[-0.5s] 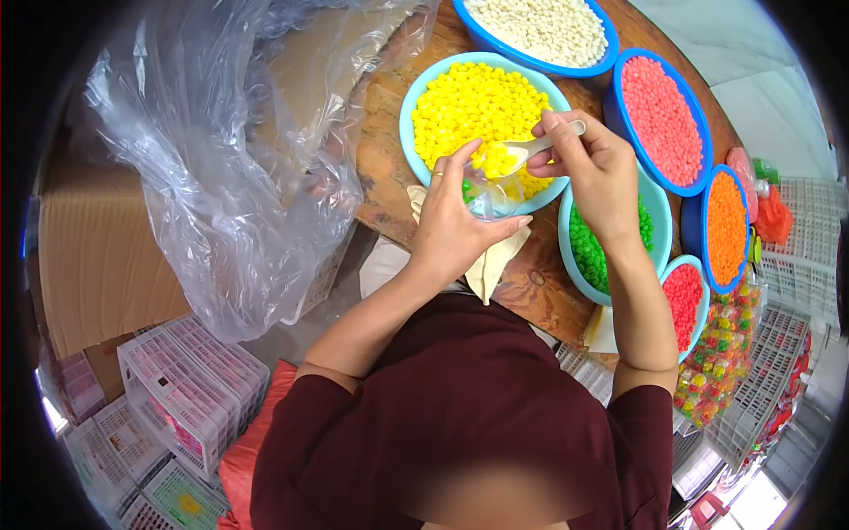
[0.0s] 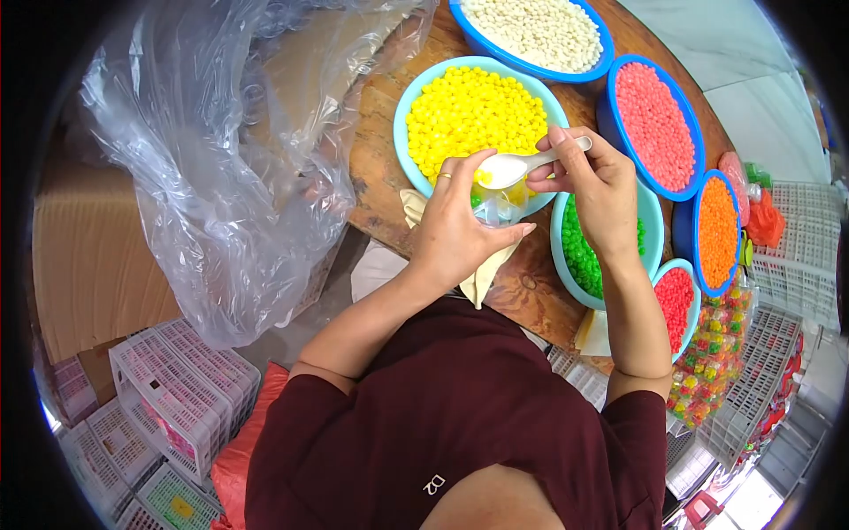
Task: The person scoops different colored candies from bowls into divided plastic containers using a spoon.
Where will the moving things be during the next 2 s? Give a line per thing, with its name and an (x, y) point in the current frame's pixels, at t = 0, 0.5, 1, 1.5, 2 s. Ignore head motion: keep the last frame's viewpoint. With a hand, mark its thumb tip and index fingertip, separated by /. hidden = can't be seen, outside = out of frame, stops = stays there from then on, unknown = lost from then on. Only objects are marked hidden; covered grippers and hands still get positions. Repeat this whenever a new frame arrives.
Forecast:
white plastic spoon: (528, 163) (572, 136) (670, 141) (659, 139) (617, 136)
clear divided plastic container: (500, 200) (501, 188) (528, 183) (567, 181) (547, 169)
left hand: (527, 230)/(492, 152) (529, 224)/(498, 148) (556, 224)/(535, 149) (584, 221)/(570, 145) (572, 204)/(546, 139)
right hand: (557, 131)/(540, 147) (612, 116)/(591, 120) (680, 129)/(673, 133) (679, 138)/(669, 138) (649, 115)/(630, 124)

